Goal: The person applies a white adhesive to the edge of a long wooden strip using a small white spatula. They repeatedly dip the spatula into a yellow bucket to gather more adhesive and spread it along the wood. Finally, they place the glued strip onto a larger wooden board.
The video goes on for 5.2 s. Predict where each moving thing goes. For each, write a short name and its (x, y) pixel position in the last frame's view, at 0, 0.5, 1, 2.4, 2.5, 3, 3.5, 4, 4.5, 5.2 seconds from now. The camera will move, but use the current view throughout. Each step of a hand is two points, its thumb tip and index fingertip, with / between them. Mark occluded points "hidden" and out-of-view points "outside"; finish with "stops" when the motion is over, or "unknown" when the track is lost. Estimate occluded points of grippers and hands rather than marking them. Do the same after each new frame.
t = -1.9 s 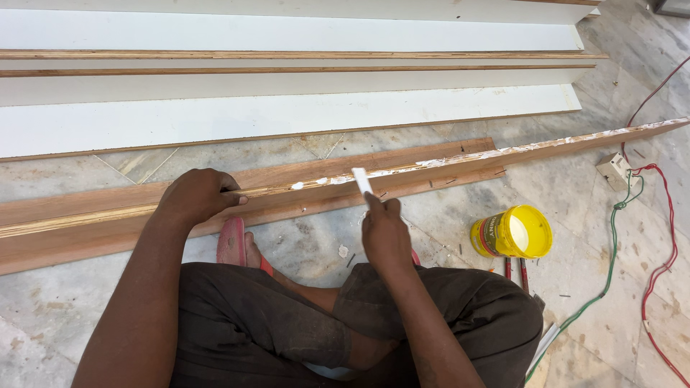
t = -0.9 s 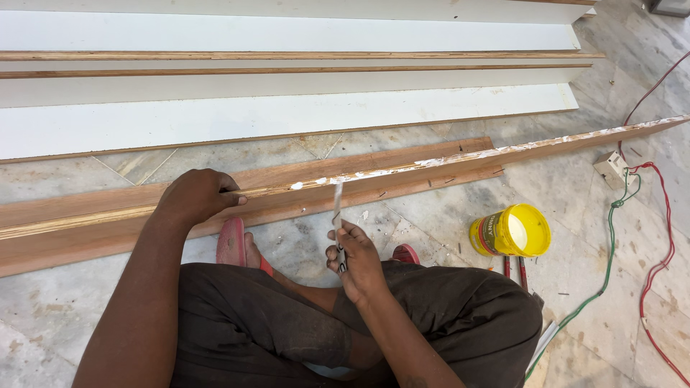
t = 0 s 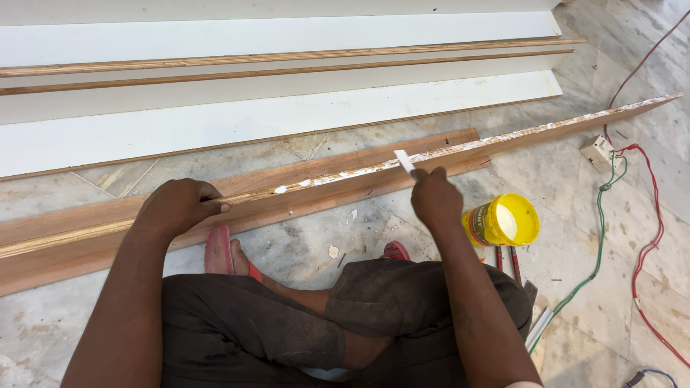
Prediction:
small white spatula: (408, 165) (384, 179) (411, 168) (365, 178) (380, 176) (380, 173) (336, 185) (346, 154) (300, 191) (322, 173)
right hand: (422, 182)/(415, 173) (385, 204)/(387, 189) (416, 193)/(417, 177) (376, 210)/(374, 190) (389, 200)/(385, 182) (387, 200)/(385, 183) (360, 218)/(350, 195) (362, 185)/(356, 166) (324, 218)/(316, 197) (335, 201)/(332, 182)

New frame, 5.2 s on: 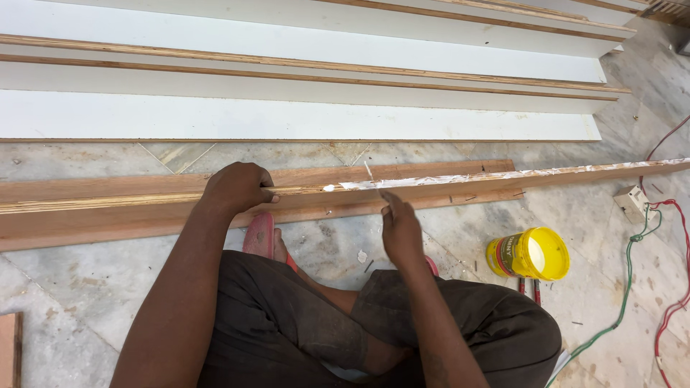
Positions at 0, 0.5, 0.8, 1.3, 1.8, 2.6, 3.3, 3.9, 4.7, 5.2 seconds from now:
small white spatula: (374, 180) (332, 193) (316, 199) (326, 198) (340, 191) (402, 183) (390, 196) (473, 192) (422, 197) (409, 193)
long plywood strip with glued edge: (372, 193) (374, 193) (374, 194) (375, 192) (376, 192) (372, 191) (369, 189) (431, 188) (398, 191) (393, 191)
left hand: (277, 201)/(267, 195) (275, 202)/(267, 193) (271, 204)/(265, 192) (268, 203)/(262, 188) (270, 202)/(264, 189) (269, 200)/(264, 190) (229, 203)/(232, 189) (335, 197)/(328, 183) (279, 204)/(272, 186) (273, 209)/(268, 192)
right hand: (383, 208)/(382, 190) (340, 227)/(339, 203) (317, 239)/(318, 213) (337, 232)/(333, 209) (355, 224)/(347, 202) (405, 209)/(404, 191) (401, 220)/(392, 206) (473, 223)/(465, 209) (426, 230)/(428, 208) (403, 229)/(409, 203)

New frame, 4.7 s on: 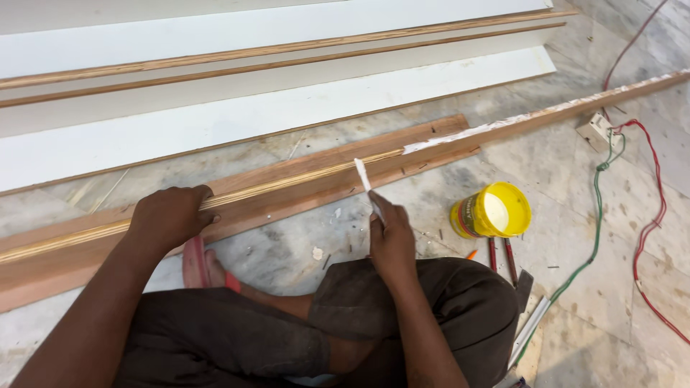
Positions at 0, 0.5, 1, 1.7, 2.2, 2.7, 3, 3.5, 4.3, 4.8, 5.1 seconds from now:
small white spatula: (365, 182) (356, 176) (380, 172) (390, 173) (389, 169) (392, 170) (374, 175) (400, 176) (502, 209) (510, 227) (543, 226)
long plywood strip with glued edge: (345, 177) (339, 178) (341, 181) (345, 179) (346, 182) (345, 180) (347, 180) (344, 182) (336, 181) (358, 177) (396, 164)
left hand: (217, 220)/(207, 201) (211, 226)/(204, 209) (210, 229)/(206, 212) (209, 230)/(207, 212) (207, 230)/(205, 212) (209, 230)/(206, 211) (208, 229)/(207, 212) (204, 228)/(201, 207) (171, 238)/(166, 223) (195, 225)/(190, 212) (270, 204)/(259, 186)
right hand: (375, 216)/(374, 192) (357, 216)/(359, 188) (394, 199)/(388, 178) (402, 205)/(397, 182) (395, 208)/(391, 182) (403, 201)/(398, 180) (388, 208)/(382, 186) (413, 200)/(409, 185) (518, 215)/(514, 216) (526, 230)/(524, 228) (558, 239)/(549, 240)

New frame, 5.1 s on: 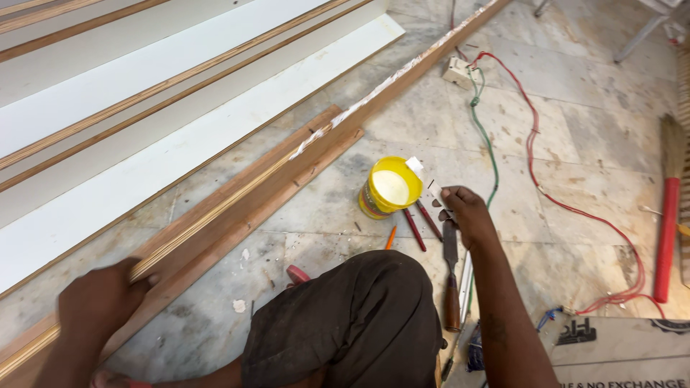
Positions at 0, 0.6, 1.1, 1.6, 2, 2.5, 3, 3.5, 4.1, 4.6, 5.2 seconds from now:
small white spatula: (428, 184) (430, 187) (63, 321) outside outside outside (41, 345) outside outside outside (70, 322)
long plywood strip with glued edge: (280, 180) (296, 172) (211, 216) (165, 246) (162, 249) (180, 237) (202, 226) (183, 237) (168, 251) (164, 247) (200, 227)
left hand: (156, 280)/(139, 264) (184, 262)/(174, 243) outside outside outside outside outside outside outside outside outside
right hand: (443, 192)/(438, 195) (440, 203)/(433, 198) (133, 336)/(117, 314) outside outside outside (104, 369)/(76, 353) outside outside outside (125, 357)/(91, 336)

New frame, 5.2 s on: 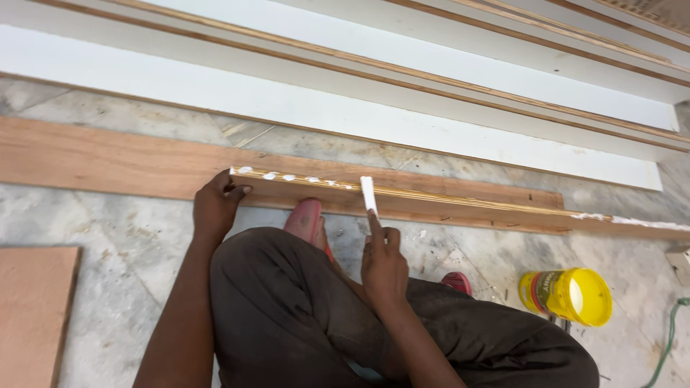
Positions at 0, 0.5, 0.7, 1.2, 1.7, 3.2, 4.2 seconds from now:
small white spatula: (369, 196) (375, 208) (389, 205) (396, 212) (370, 228) (379, 215) (429, 214)
long plywood strip with glued edge: (464, 210) (473, 211) (471, 213) (471, 211) (472, 215) (472, 214) (488, 212)
left hand: (249, 188)/(237, 173) (249, 189)/(240, 184) (248, 191)/(238, 177) (247, 191)/(237, 183) (248, 193)/(238, 185) (247, 193)/(236, 192) (246, 191)/(236, 184)
right hand: (367, 242)/(370, 214) (381, 248)/(381, 222) (393, 246)/(393, 221) (400, 253)/(402, 230) (374, 251)/(369, 238) (387, 255)/(379, 224) (422, 253)/(428, 228)

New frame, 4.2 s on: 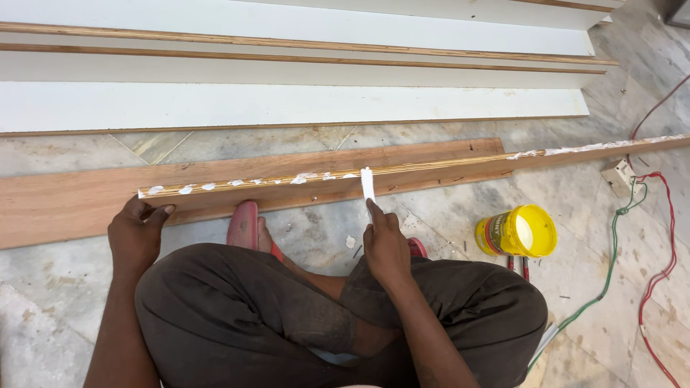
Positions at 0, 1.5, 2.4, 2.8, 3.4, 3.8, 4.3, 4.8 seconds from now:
small white spatula: (369, 188) (309, 229) (394, 184) (398, 186) (472, 196) (394, 200) (245, 185) (218, 177)
left hand: (170, 208)/(159, 202) (169, 206)/(160, 198) (169, 206)/(157, 201) (169, 208)/(155, 211) (116, 201)/(72, 180) (275, 203)/(279, 166) (330, 267)/(331, 264) (320, 264)/(321, 260)
right hand: (370, 228)/(371, 202) (315, 248)/(311, 231) (394, 225)/(397, 197) (406, 218)/(403, 196) (480, 231)/(481, 212) (412, 232)/(414, 213) (294, 211)/(271, 191) (263, 186)/(247, 177)

